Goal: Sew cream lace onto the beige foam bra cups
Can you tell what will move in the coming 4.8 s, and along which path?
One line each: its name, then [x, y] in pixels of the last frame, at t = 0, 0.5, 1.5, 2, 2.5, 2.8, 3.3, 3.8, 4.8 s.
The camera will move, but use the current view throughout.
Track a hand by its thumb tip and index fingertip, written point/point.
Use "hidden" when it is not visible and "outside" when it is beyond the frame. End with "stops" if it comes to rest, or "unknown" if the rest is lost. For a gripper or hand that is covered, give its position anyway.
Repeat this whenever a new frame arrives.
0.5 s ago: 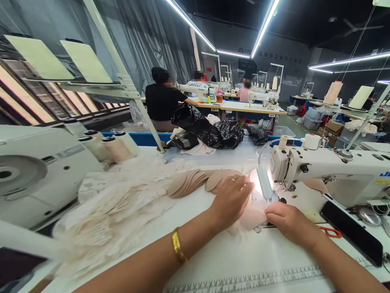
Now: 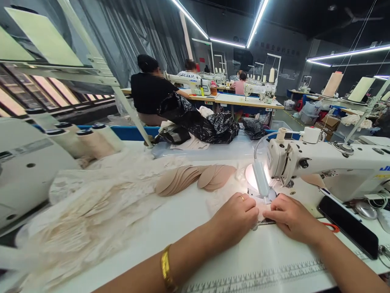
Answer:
cream lace piece with beige foam cup: [259, 210] [263, 211] [260, 203] [260, 200] [252, 197] [239, 219] [253, 261] [258, 266] [256, 254]
left hand: [254, 213]/[250, 222] [251, 214]/[253, 222] [257, 203]/[257, 210] [259, 198]/[258, 203] unknown
right hand: [277, 213]/[265, 220] [278, 215]/[266, 223] [275, 207]/[267, 209] [276, 204]/[267, 206] [271, 204]/[268, 204] [257, 222]/[261, 204] [274, 231]/[270, 212] [275, 248]/[279, 217] [269, 250]/[276, 211]

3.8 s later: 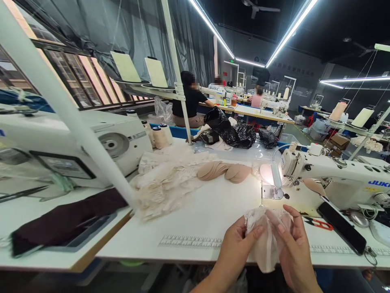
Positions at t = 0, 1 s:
left hand: [267, 228]/[265, 220] [261, 204]/[266, 211]

